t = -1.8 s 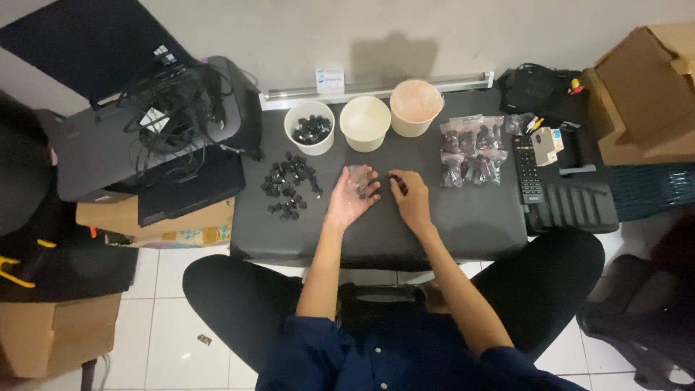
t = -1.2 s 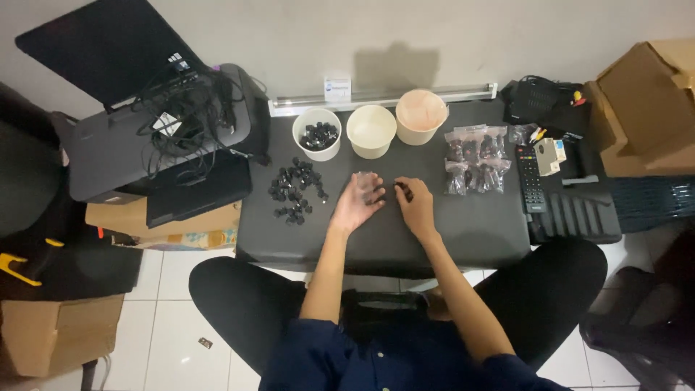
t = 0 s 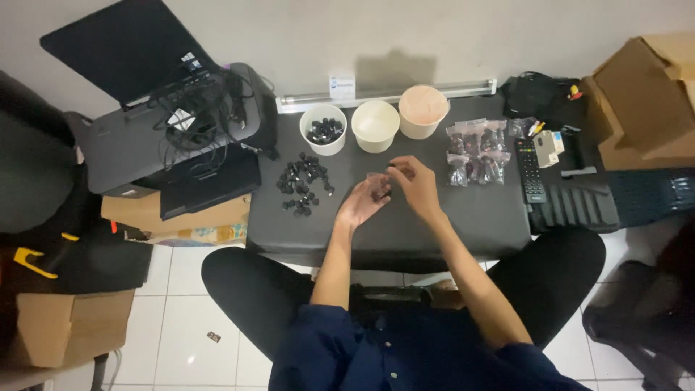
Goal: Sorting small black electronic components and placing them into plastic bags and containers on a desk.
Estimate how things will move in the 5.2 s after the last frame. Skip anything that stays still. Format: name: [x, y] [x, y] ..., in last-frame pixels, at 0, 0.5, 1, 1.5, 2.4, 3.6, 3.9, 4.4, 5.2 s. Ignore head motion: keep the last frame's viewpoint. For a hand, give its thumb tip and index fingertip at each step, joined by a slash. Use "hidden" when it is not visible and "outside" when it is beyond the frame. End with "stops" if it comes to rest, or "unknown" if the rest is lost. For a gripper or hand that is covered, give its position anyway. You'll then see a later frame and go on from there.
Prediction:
small clear zip bag of black components: [378, 187] [379, 189] [366, 184] [370, 183] [376, 186] [384, 174] [387, 183] [386, 182] [395, 184]
left hand: [368, 178]/[384, 176] [368, 181]/[379, 185] [352, 172]/[369, 169] [359, 174]/[376, 170] [366, 174]/[379, 174] [377, 177]/[389, 162] [377, 184]/[382, 167] [390, 183]/[393, 174] [391, 177]/[392, 181]
right hand: [390, 168]/[391, 161] [374, 172]/[378, 170] [388, 193]/[390, 184] [395, 175]/[397, 168] [379, 172]/[373, 171] [393, 168]/[392, 163] [390, 178]/[386, 177] [391, 175]/[392, 158] [401, 176]/[399, 178]

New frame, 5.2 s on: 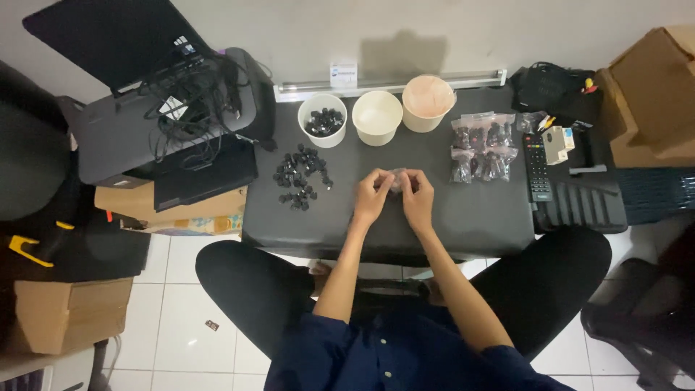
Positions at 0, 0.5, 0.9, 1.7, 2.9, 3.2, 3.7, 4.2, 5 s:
small clear zip bag of black components: [396, 181] [396, 185] [397, 184] [397, 181] [398, 181] [401, 180] [406, 173] [474, 163] [479, 156]
left hand: [393, 174]/[393, 179] [393, 177]/[394, 184] [392, 174]/[394, 177] [399, 177]/[397, 180] [393, 175]/[392, 176] [400, 182]/[397, 178] [401, 173]/[398, 173] [459, 181]/[457, 164] [460, 178]/[465, 159]
right hand: [403, 173]/[401, 175] [404, 175]/[402, 176] [404, 174]/[403, 175] [400, 174]/[400, 173] [404, 173]/[403, 172] [409, 172]/[408, 172] [409, 182]/[414, 173] [479, 170]/[486, 167] [488, 173]/[492, 165]

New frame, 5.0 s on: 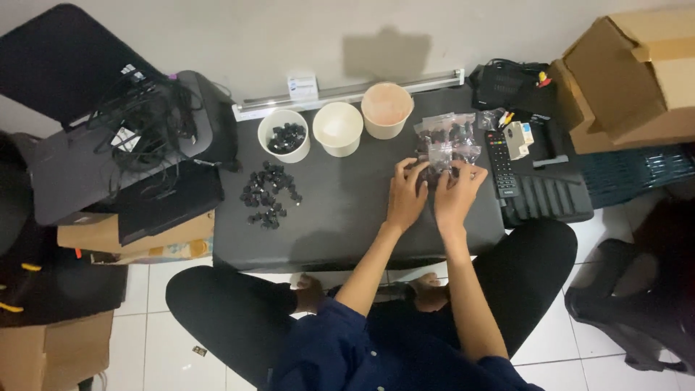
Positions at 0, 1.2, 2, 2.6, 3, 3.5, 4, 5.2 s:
left hand: [425, 182]/[427, 163] [263, 198]/[245, 186] [263, 192]/[262, 187] [270, 194]/[263, 189] [252, 198]/[242, 198] [244, 199]/[239, 193] [256, 194]/[251, 189] [308, 175]/[300, 164]
right hand: [451, 174]/[454, 166] [290, 205]/[290, 183] [293, 195]/[293, 188] [295, 197]/[293, 189] [295, 194]/[294, 188] [295, 192]/[294, 187] [293, 194]/[294, 188] [333, 176]/[333, 168]

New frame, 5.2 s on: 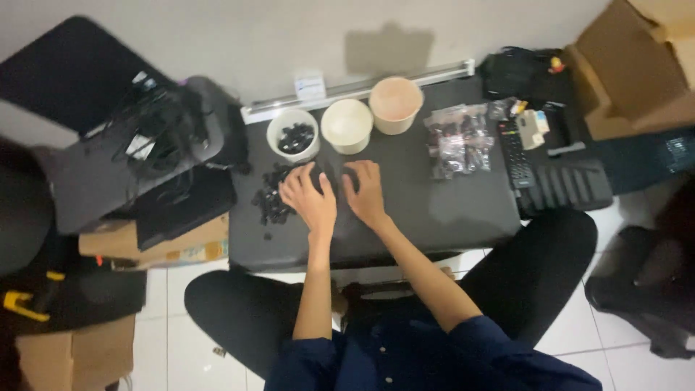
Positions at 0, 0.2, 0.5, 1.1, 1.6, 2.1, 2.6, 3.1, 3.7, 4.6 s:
small clear zip bag of black components: [452, 153] [452, 153] [449, 154] [391, 167] [359, 184] [367, 189] [372, 185] [362, 185] [334, 201] [303, 209]
left hand: [321, 175]/[313, 165] [383, 158]/[384, 154] [439, 149]/[435, 146] [390, 160]/[389, 164] [358, 181]/[355, 184] [373, 197]/[371, 196] [365, 191]/[363, 195] [356, 189]/[358, 177] [348, 203]/[343, 186] [304, 208]/[305, 199]
right hand: [346, 175]/[345, 167] [428, 151]/[429, 145] [463, 149]/[471, 145] [396, 160]/[396, 160] [359, 184]/[359, 185] [372, 192]/[370, 194] [383, 192]/[384, 198] [373, 193]/[369, 191] [345, 196]/[337, 203] [300, 193]/[298, 186]

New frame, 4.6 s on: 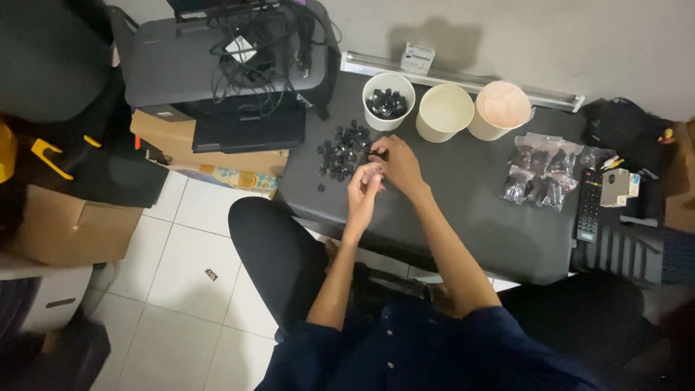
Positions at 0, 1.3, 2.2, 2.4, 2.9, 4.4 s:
small clear zip bag of black components: [372, 174] [397, 182] [405, 172] [408, 171] [405, 172] [426, 182]
small black component: [371, 153] [436, 161] [449, 186] [449, 186] hidden hidden
small black component: hidden hidden [357, 166] [364, 158] [456, 171] hidden
left hand: [378, 173]/[380, 165] [388, 167]/[409, 169] [364, 154]/[386, 149] [369, 158]/[389, 153] [394, 158]/[413, 156] [422, 172]/[436, 175]
right hand: [373, 158]/[373, 150] [441, 162]/[436, 158] [353, 167]/[355, 164] [358, 159]/[361, 155] [454, 171]/[454, 166] [449, 172]/[444, 157]

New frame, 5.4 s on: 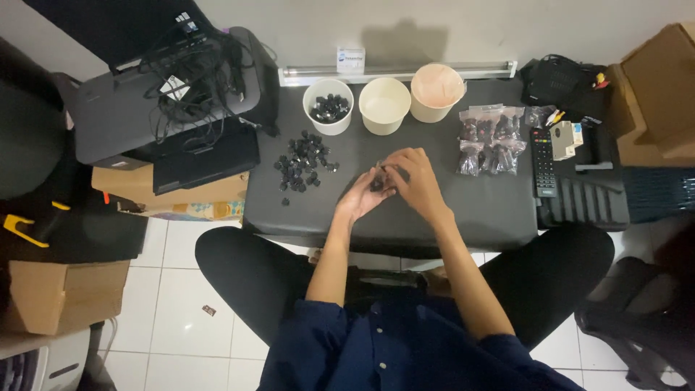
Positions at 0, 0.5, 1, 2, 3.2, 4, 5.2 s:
small clear zip bag of black components: [380, 179] [387, 175] [391, 184] [396, 166] [410, 162] stops
left hand: [374, 166]/[391, 171] [376, 169]/[394, 164] [385, 174]/[391, 171] [346, 157]/[353, 144] [265, 188]/[267, 179] [296, 171]/[283, 160] [331, 135]/[310, 122]
right hand: [385, 168]/[383, 164] [389, 165]/[390, 164] [389, 177]/[389, 173] [399, 152]/[406, 144] [305, 181]/[304, 171] [382, 184]/[383, 172] [384, 184]/[385, 174]

